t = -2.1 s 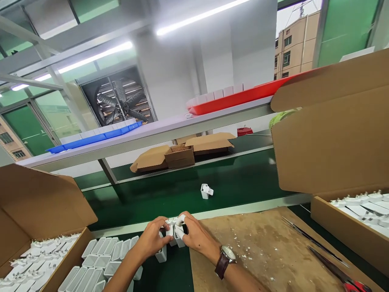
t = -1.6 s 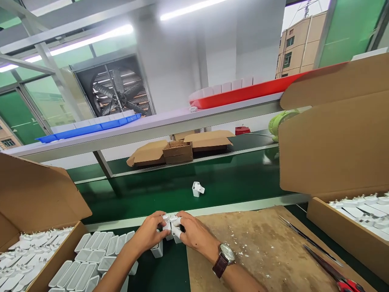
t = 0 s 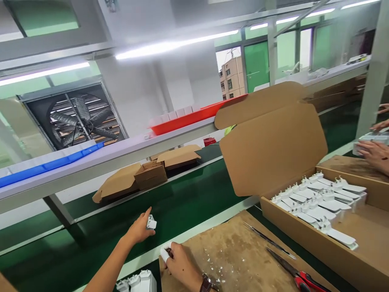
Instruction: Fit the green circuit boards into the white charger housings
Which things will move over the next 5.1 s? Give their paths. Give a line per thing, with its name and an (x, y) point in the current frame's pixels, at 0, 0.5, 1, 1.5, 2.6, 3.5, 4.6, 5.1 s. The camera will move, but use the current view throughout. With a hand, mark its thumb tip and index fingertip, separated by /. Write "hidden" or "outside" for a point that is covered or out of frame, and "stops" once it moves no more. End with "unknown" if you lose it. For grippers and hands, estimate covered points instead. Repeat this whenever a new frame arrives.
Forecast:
bunch of white chargers: (137, 284) (137, 284) (137, 284) (137, 284) (127, 278) (130, 284) outside outside
white charger with loose plug cap: (151, 222) (152, 267) outside outside outside outside hidden hidden
left hand: (153, 232)/(152, 210) (138, 266)/(147, 258) outside outside (111, 288)/(111, 263) outside/(108, 259) outside outside
right hand: (164, 254)/(162, 257) (163, 251)/(162, 245) outside outside outside/(141, 267) outside/(140, 262) unknown

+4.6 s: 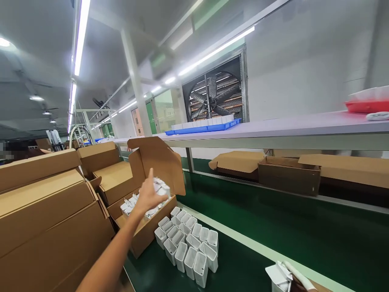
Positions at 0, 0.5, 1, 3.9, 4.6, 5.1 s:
bunch of white chargers: (160, 188) (138, 212) (137, 217) hidden hidden hidden
empty white charger housing: (208, 256) (208, 256) (208, 256) (208, 256) outside outside
left hand: (165, 197)/(152, 170) (144, 216)/(138, 201) (150, 203)/(141, 192) (160, 223)/(161, 223) (235, 289)/outside unknown

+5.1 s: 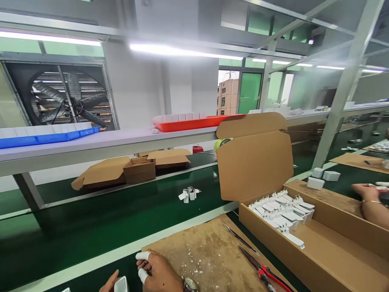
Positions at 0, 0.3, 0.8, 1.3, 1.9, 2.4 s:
empty white charger housing: outside outside (121, 291) outside outside outside
right hand: (142, 277)/(132, 262) (142, 277)/(132, 262) (141, 272)/(131, 261) outside/(134, 284) outside outside

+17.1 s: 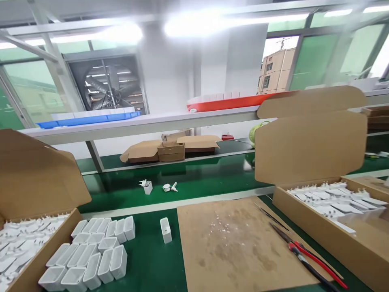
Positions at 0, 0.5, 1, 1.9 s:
white plug cap with circuit board: (170, 187) (170, 187) (170, 188) (194, 233)

